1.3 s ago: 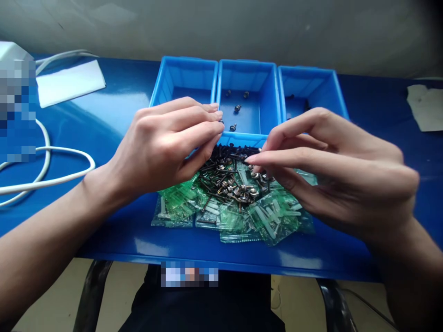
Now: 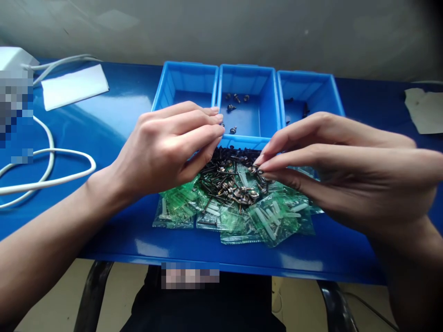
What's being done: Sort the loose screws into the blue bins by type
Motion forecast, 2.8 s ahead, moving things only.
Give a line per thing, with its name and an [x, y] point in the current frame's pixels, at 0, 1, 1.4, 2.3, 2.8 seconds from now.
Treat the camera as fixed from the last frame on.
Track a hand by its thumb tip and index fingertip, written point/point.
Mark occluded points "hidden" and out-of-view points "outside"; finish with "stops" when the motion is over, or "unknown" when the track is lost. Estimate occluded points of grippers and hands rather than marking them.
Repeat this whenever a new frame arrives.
silver hex-head screw: hidden [237, 183] [246, 116] stops
right hand: [267, 168]/[264, 172] [257, 182]/[241, 181] [261, 179]/[247, 180] [296, 124]/[307, 59] [245, 194]/[239, 197]

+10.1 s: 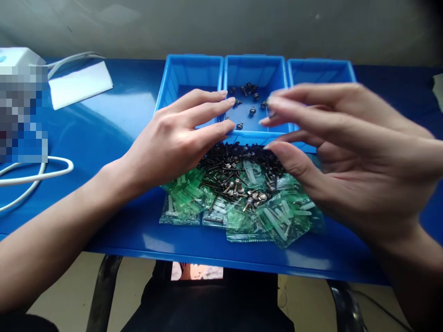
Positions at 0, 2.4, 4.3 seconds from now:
right hand: [276, 152]/[268, 116] [270, 163]/[248, 151] [291, 162]/[277, 147]

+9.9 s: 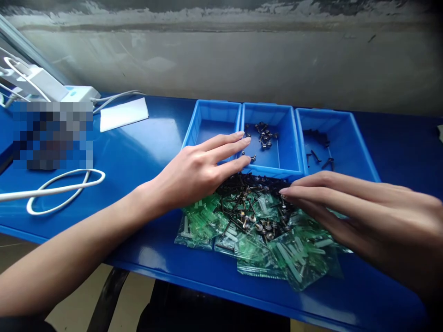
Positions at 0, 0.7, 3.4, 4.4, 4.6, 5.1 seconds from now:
left hand: [227, 164]/[247, 159] [229, 168]/[249, 161] [235, 169]/[250, 162] stops
right hand: [300, 198]/[287, 197] [309, 181]/[303, 155] [278, 194]/[257, 190] [280, 201]/[263, 196] [276, 199]/[259, 196] [301, 182]/[287, 152]

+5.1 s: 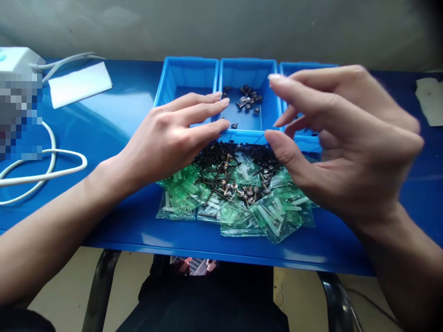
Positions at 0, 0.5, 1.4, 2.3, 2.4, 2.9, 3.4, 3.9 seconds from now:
left hand: [213, 134]/[227, 127] [212, 133]/[228, 127] [208, 134]/[238, 127] [211, 134]/[228, 127] stops
right hand: [279, 137]/[264, 102] [263, 162]/[252, 161] unknown

